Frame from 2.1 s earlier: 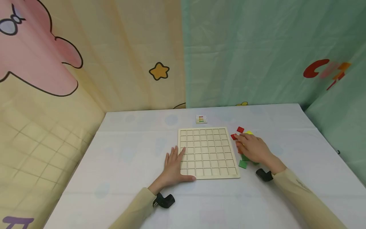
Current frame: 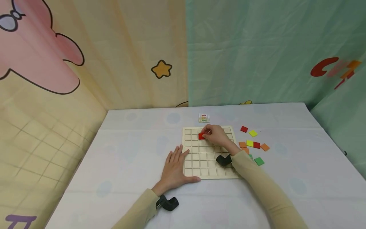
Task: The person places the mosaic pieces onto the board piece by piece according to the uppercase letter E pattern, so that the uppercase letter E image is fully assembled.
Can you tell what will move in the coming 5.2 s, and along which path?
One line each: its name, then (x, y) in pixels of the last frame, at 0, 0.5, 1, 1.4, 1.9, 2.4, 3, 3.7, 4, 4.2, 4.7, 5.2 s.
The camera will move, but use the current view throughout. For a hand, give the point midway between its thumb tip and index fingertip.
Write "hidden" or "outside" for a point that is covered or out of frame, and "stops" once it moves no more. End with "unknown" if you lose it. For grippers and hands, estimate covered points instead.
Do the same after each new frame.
red square tile: (244, 129) (244, 129) (244, 129) (244, 129) (244, 129) (244, 129) (218, 135) (208, 136) stops
right hand: (201, 135) (202, 136) (210, 134) (235, 125) (242, 130) (242, 131) (217, 135) (207, 135) (208, 137) (210, 139) (244, 144) (257, 148)

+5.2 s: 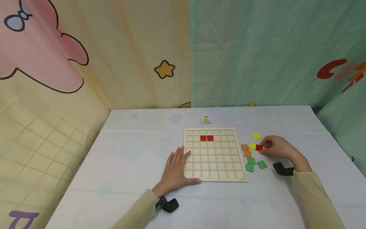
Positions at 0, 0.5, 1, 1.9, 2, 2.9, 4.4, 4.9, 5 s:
red square tile: (259, 148) (259, 148) (254, 144) (217, 138) stops
yellow square tile: (257, 136) (257, 136) (257, 136) (257, 136) (257, 136) hidden (233, 135) (209, 144) (206, 143)
right hand: (260, 151) (259, 150) (253, 145) (217, 137) (218, 137) (245, 131) (234, 135) (209, 143) (207, 142)

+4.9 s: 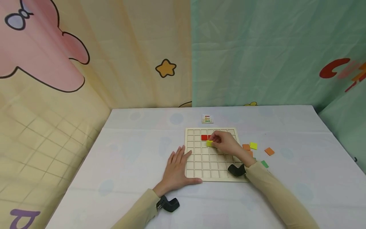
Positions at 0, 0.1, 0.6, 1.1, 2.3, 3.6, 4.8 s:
orange square tile: (246, 147) (246, 147) (246, 147) (246, 147) (244, 146) (207, 150) (205, 151)
right hand: (210, 143) (208, 142) (205, 144) (209, 148) (243, 147) (208, 150) (214, 156)

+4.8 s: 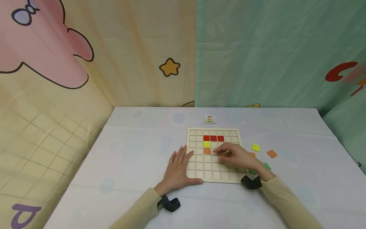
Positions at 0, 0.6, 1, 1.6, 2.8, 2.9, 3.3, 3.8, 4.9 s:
orange square tile: (253, 155) (251, 155) (250, 154) (249, 148) (214, 152) stops
orange square tile: (272, 154) (272, 154) (272, 154) (272, 154) (272, 154) (272, 154) (272, 154) (272, 154) (266, 146)
right hand: (216, 157) (249, 157) (249, 155) (246, 150) (214, 151) (214, 152) (218, 154) (259, 148) (264, 148)

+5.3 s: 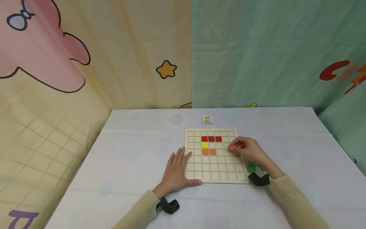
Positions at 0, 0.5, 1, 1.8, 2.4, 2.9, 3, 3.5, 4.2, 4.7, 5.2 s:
yellow square tile: (254, 147) (254, 147) (254, 147) (254, 147) (253, 146) (253, 145) (252, 145) (233, 144) (205, 158) stops
orange square tile: (231, 148) (220, 152) stops
right hand: (231, 148) (221, 151) (220, 152) (224, 150) (248, 144) (252, 149) (251, 148) (232, 146) (205, 159) (206, 162) (224, 163)

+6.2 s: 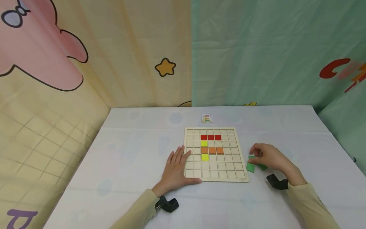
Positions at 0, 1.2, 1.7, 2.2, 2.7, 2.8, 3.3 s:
green square tile: (252, 159) (245, 148) (215, 163) (205, 166) stops
right hand: (249, 160) (243, 151) (215, 165) (205, 167) (207, 171) (209, 172) (233, 166)

